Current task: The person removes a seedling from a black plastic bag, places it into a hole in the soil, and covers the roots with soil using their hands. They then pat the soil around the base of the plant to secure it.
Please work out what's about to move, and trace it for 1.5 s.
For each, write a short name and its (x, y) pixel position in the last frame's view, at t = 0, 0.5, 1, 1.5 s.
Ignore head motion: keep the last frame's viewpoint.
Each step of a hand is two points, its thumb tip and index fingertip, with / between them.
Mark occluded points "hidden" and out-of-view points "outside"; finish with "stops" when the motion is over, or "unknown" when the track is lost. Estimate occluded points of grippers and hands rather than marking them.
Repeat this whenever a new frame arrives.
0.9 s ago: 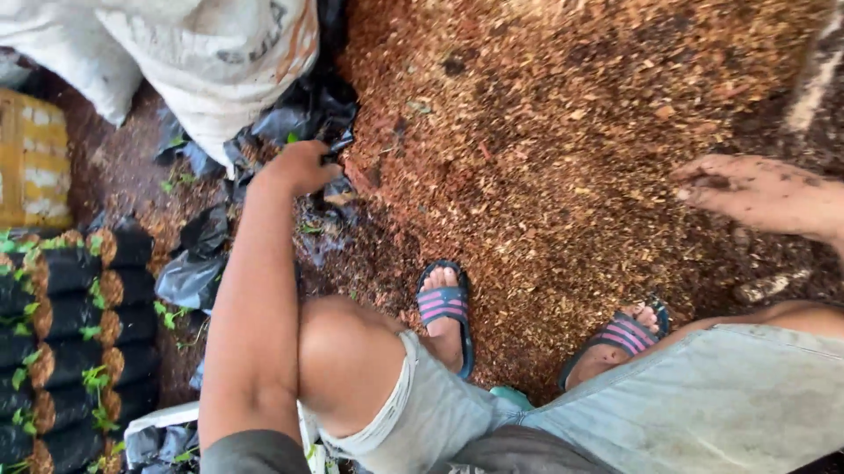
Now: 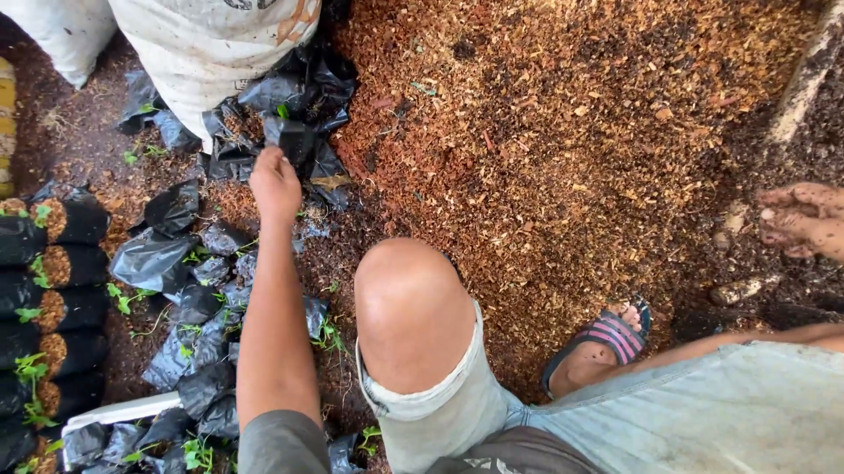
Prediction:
small black plastic bag: (291, 138) (333, 68) (579, 112) (605, 75)
left hand: (279, 164)/(287, 159) (288, 18)/outside (534, 85)/(566, 36) (540, 65)/(561, 16)
right hand: (768, 221)/(752, 186) (720, 134)/(721, 101) (684, 113)/(675, 53) (723, 44)/(675, 39)

